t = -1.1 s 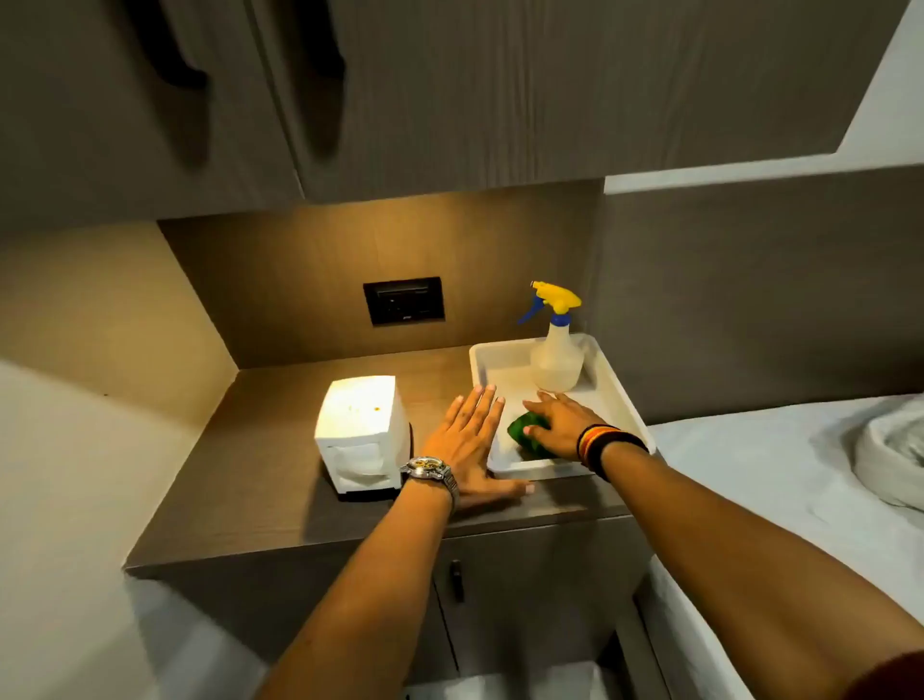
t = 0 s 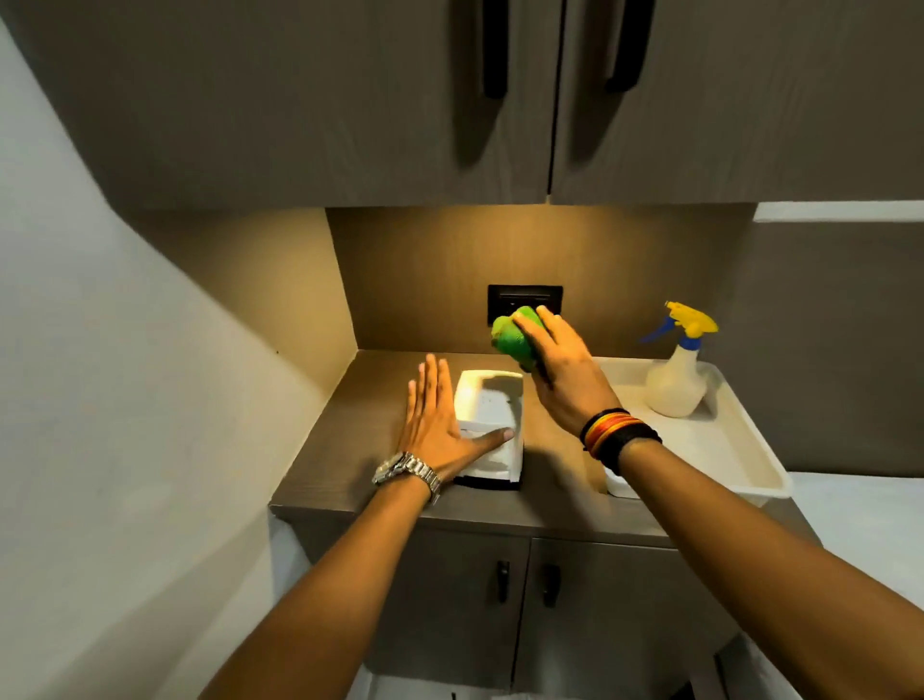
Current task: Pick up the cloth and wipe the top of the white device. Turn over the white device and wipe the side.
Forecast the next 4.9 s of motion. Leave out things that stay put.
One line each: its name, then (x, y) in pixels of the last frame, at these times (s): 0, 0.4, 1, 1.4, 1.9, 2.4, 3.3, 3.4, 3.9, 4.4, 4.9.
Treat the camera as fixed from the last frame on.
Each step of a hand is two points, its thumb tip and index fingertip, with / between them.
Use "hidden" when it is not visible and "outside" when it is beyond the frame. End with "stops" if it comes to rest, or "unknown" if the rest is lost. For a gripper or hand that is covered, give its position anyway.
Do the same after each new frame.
green cloth: (517, 336) (498, 403) (491, 403) (493, 404) (486, 386) (486, 384) (498, 396) (507, 401) (495, 389) (584, 434) (530, 422)
left hand: (511, 431)/(440, 358) (535, 480)/(462, 421) (520, 460)/(474, 420) (534, 448)/(462, 397) (536, 447)/(460, 398) (539, 443)/(467, 395) (536, 449)/(461, 398) (537, 449)/(460, 397) (536, 446)/(460, 393) (508, 453)/(471, 389) (509, 383)/(488, 343)
right hand: (540, 368)/(522, 316) (502, 441)/(492, 379) (483, 431)/(485, 388) (492, 430)/(488, 389) (489, 406)/(474, 379) (490, 392)/(479, 374) (508, 423)/(483, 394) (527, 429)/(497, 401) (512, 414)/(479, 393) (605, 422)/(582, 396) (536, 421)/(546, 396)

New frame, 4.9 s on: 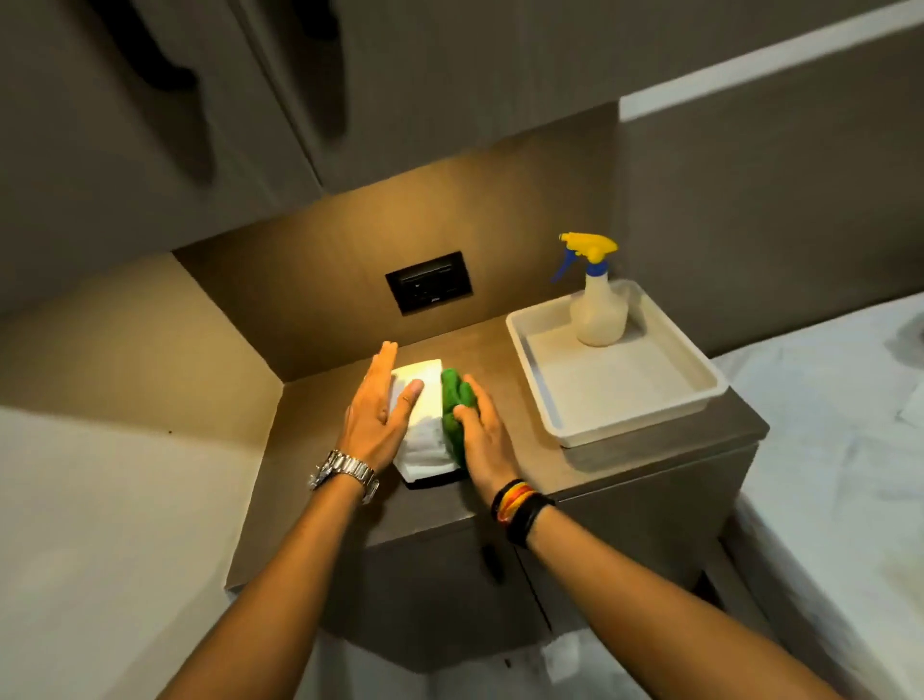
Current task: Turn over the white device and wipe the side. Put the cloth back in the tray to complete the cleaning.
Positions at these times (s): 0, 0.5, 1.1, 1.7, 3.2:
green cloth: (456, 410) (463, 416) (463, 413) (460, 420) (594, 386)
left hand: (419, 380)/(389, 343) (432, 373)/(427, 349) (431, 375)/(425, 350) (433, 375)/(426, 349) (553, 388)/(542, 353)
right hand: (460, 408)/(466, 377) (460, 442)/(467, 387) (462, 436)/(468, 384) (461, 445)/(459, 392) (574, 413)/(572, 373)

